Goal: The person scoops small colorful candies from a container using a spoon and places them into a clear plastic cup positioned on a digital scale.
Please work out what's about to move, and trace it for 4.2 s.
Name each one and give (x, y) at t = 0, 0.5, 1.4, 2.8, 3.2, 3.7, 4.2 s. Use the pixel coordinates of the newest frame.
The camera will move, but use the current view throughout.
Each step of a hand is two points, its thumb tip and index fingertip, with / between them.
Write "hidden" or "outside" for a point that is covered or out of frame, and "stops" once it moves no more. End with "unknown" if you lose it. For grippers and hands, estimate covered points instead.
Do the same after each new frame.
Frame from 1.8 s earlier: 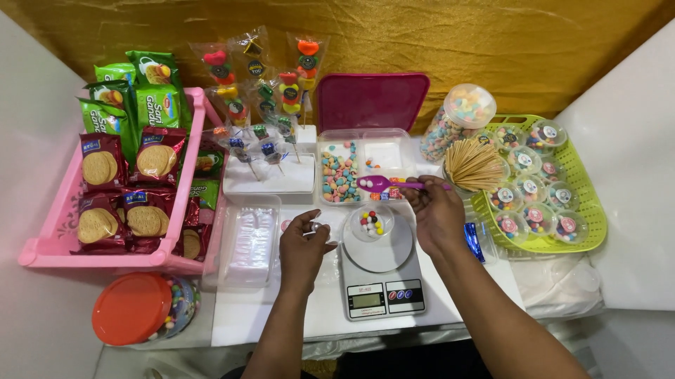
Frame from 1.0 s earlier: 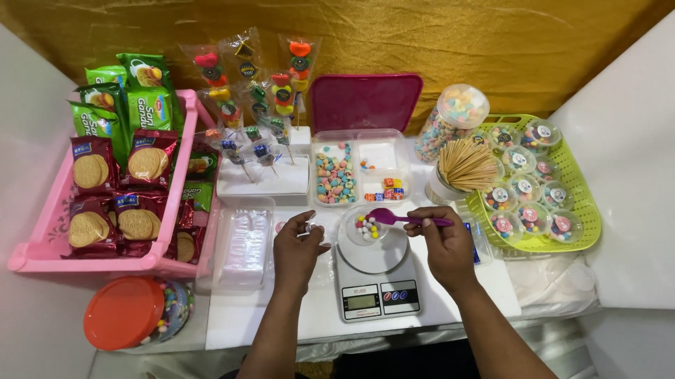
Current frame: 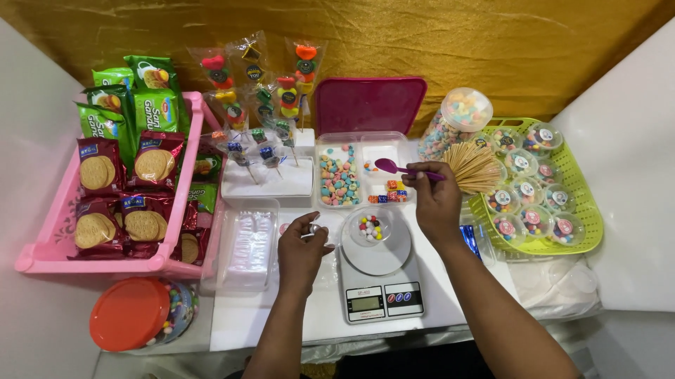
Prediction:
purple plastic spoon: (406, 171) (387, 161) (393, 154) (394, 153) (393, 151) (398, 186) (410, 221)
right hand: (422, 172)/(417, 169) (399, 159)/(393, 158) (412, 154)/(409, 149) (413, 157)/(413, 153) (413, 156)/(411, 152) (428, 190)/(425, 185) (435, 222)/(428, 218)

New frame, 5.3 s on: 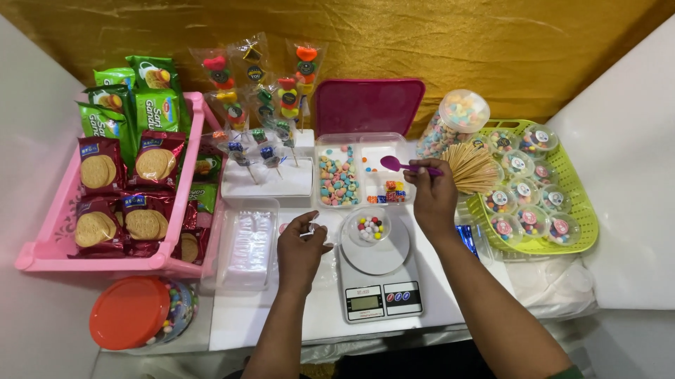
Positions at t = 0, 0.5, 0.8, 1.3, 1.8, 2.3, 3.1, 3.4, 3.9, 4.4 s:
purple plastic spoon: (408, 167) (389, 155) (398, 148) (394, 158) (391, 158) (393, 150) (406, 217) (407, 221) (415, 177) (391, 159)
right hand: (424, 168)/(419, 164) (401, 142)/(398, 138) (412, 141)/(411, 136) (408, 157)/(413, 154) (409, 157)/(415, 154) (412, 153)/(417, 152) (430, 213)/(435, 206) (428, 221)/(434, 212) (432, 181)/(438, 173) (405, 157)/(408, 151)

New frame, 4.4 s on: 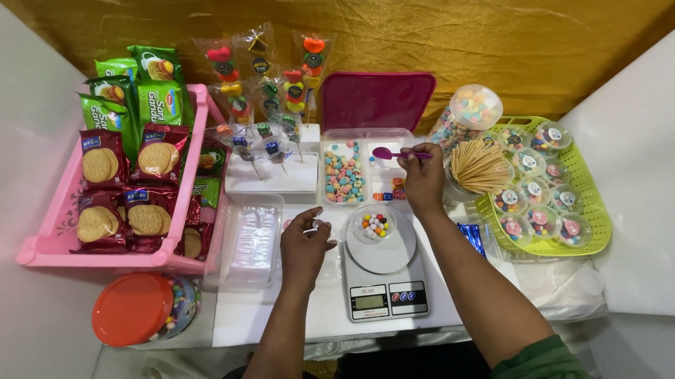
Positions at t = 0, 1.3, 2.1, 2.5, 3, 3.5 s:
purple plastic spoon: (399, 155) (400, 153) (403, 157) (403, 155) (405, 140) hidden
right hand: (413, 154)/(416, 147) (420, 143)/(426, 132) (423, 156)/(430, 148) (426, 153)/(431, 147) (418, 132)/(417, 123) (403, 142)/(401, 136)

